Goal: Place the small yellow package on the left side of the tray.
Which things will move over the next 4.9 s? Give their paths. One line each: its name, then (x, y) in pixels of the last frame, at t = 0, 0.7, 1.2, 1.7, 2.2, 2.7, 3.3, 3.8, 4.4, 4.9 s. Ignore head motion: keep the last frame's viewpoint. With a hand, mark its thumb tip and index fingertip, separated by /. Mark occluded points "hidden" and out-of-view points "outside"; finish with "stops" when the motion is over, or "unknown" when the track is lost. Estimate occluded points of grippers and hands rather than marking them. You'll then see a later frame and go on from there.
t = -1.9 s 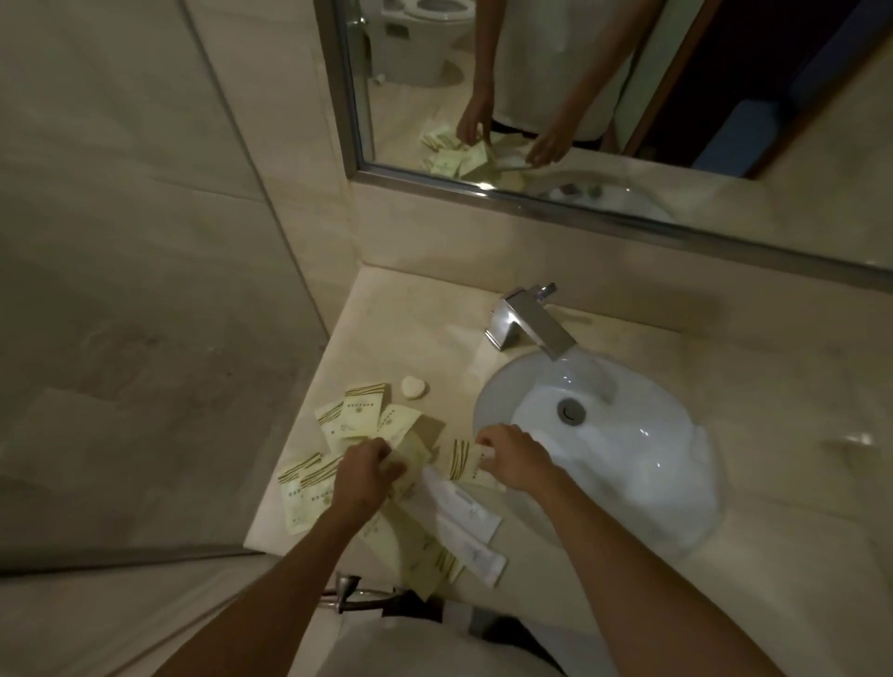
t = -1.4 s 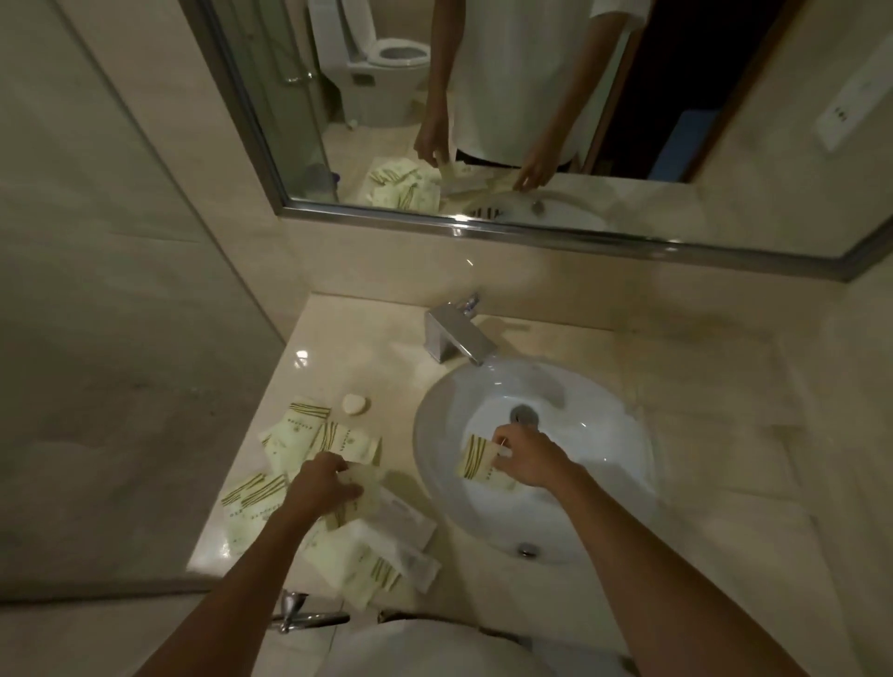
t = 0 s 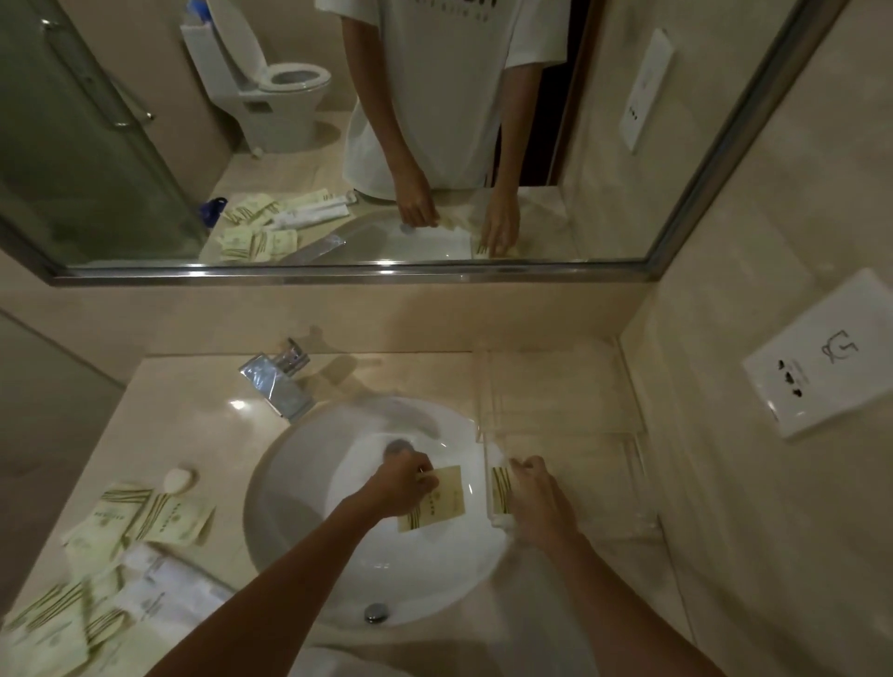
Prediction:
small yellow packet: (508, 491) (531, 497) hidden hidden hidden hidden hidden hidden hidden hidden
small yellow packet: (431, 498) (491, 484) (536, 499) (532, 496) stops
small yellow packet: (174, 519) (174, 519) (174, 519) (174, 519) (174, 519) (174, 519) (174, 519) (178, 510) (177, 516) (234, 491)
small yellow packet: (50, 635) (50, 635) (50, 635) (50, 635) (50, 635) (50, 635) (50, 635) (65, 611) (33, 613) (68, 567)
left hand: (433, 472)/(427, 478) (480, 463)/(481, 462) (518, 471)/(532, 461) (507, 473)/(518, 457) (355, 490)/(367, 489) (181, 587)/(195, 586) (82, 614)/(69, 604) (96, 614)/(36, 597) (64, 617)/(16, 609) (92, 565)/(80, 566)
right hand: (503, 502)/(509, 464) (552, 488)/(555, 463) (598, 490)/(595, 474) (580, 470)/(575, 460) (460, 474)/(456, 469) (278, 547)/(278, 544) (160, 559)/(163, 561) (161, 527)/(175, 504) (159, 533)/(169, 523) (203, 504)/(223, 491)

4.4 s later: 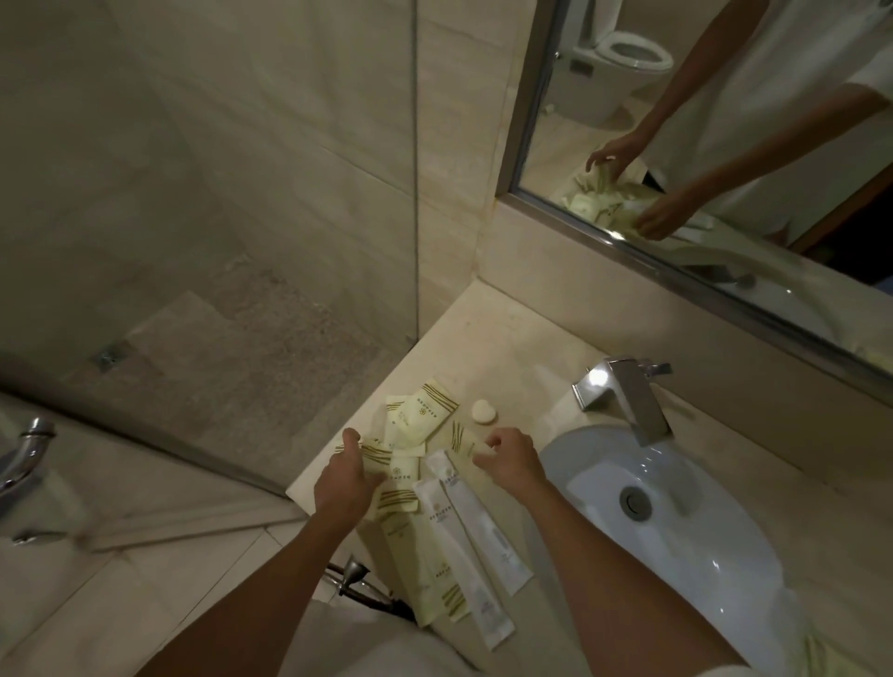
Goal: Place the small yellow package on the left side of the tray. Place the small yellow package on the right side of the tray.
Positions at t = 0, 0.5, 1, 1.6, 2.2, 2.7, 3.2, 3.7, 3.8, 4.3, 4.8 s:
small yellow packet: (470, 442) (550, 467) (718, 567) outside outside hidden hidden hidden hidden hidden hidden
small yellow packet: (371, 456) (430, 450) (615, 514) (780, 591) (831, 627) outside outside stops
left hand: (387, 475)/(362, 445) (444, 461)/(432, 452) (632, 530)/(618, 516) (775, 592)/(771, 551) (819, 612)/(803, 586) (842, 670)/(863, 648) (821, 644)/(839, 655) (790, 603)/(807, 608) (770, 585)/(784, 589) (594, 530)/(604, 527) (435, 497)/(438, 489)
right hand: (473, 457)/(482, 453) (550, 473)/(558, 468) (737, 570)/(741, 579) outside outside outside outside outside outside (746, 571)/(725, 569) (566, 500)/(542, 503)

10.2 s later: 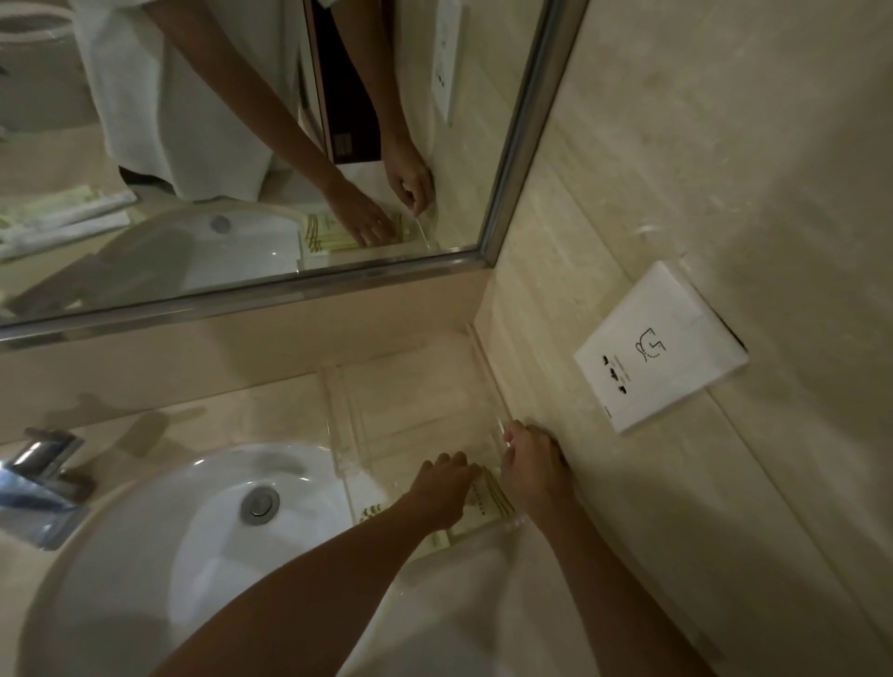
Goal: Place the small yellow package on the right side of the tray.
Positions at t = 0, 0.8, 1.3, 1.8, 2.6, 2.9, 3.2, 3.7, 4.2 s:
left hand: (456, 491)/(476, 462) (280, 504)/(301, 494) outside outside outside outside outside outside outside
right hand: (512, 445)/(505, 434) (374, 471)/(373, 479) (140, 615)/(150, 619) outside outside outside outside outside outside

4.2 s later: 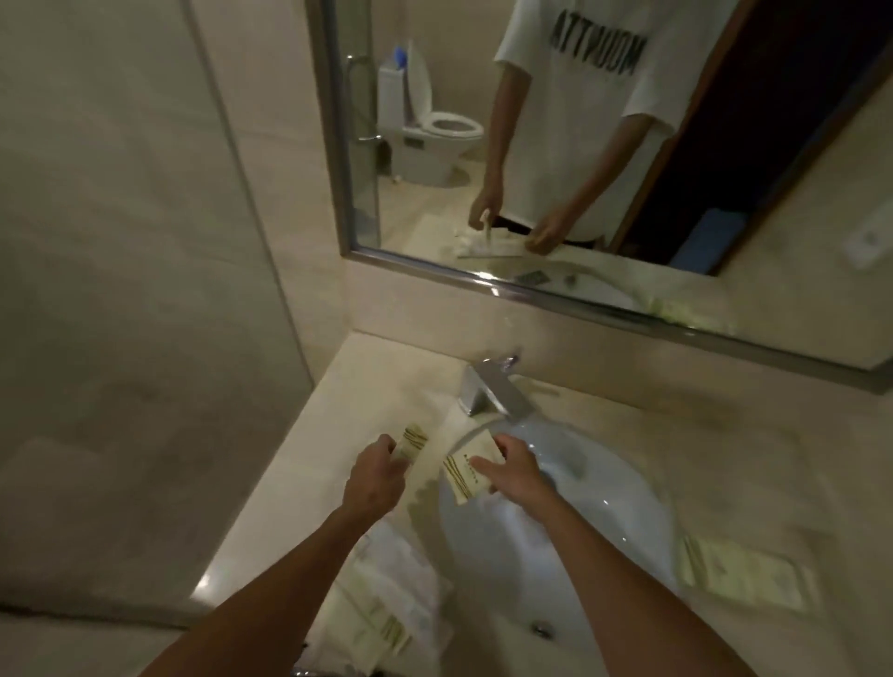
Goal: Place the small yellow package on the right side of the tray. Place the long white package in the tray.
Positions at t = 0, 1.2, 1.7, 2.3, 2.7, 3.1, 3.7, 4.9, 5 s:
small yellow packet: (473, 468) (802, 559) (780, 581) (778, 580) hidden hidden hidden hidden hidden
small yellow packet: (410, 445) (713, 513) (726, 517) (746, 527) (788, 565) (795, 591) stops
left hand: (401, 458)/(396, 462) (703, 509)/(701, 507) (713, 511)/(713, 509) (732, 521)/(736, 519) (772, 548)/(771, 541) (783, 574)/(785, 553) (766, 533)/(768, 523) (375, 566)/(378, 550) (361, 577)/(365, 555)
right hand: (471, 460)/(477, 452) (829, 566)/(805, 544) (782, 562)/(763, 548) (795, 585)/(774, 543) (881, 562)/(855, 539) (864, 568)/(845, 552) (842, 553)/(820, 541) (446, 552)/(444, 548) (418, 567)/(422, 554)

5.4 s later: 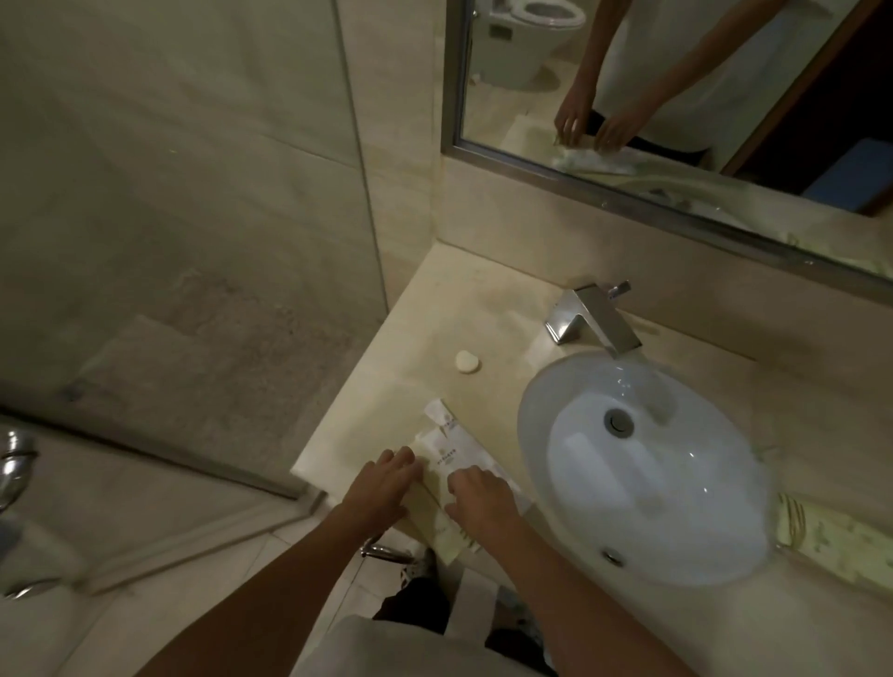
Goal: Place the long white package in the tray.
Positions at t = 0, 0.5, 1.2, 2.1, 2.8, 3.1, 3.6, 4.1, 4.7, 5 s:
long yellow packet: (441, 498) (440, 483) (529, 434) (825, 498) (798, 503) (796, 504) hidden hidden hidden hidden
long yellow packet: (424, 512) (426, 516) (516, 467) (808, 489) (809, 452) (819, 455) (888, 506) (888, 512) (892, 506) (852, 493)
left hand: (406, 512)/(422, 469) (401, 496)/(422, 457) (484, 446)/(485, 441) (732, 460)/(763, 459) (745, 434)/(768, 431) (754, 439)/(779, 435) (817, 484)/(841, 469) (810, 495)/(850, 483) (829, 489)/(836, 484) (764, 459)/(763, 460)
right hand: (449, 495)/(453, 484) (443, 494)/(458, 466) (550, 452)/(571, 464) outside (873, 505)/(848, 488) (876, 512)/(854, 482) outside outside outside (887, 502)/(872, 496)

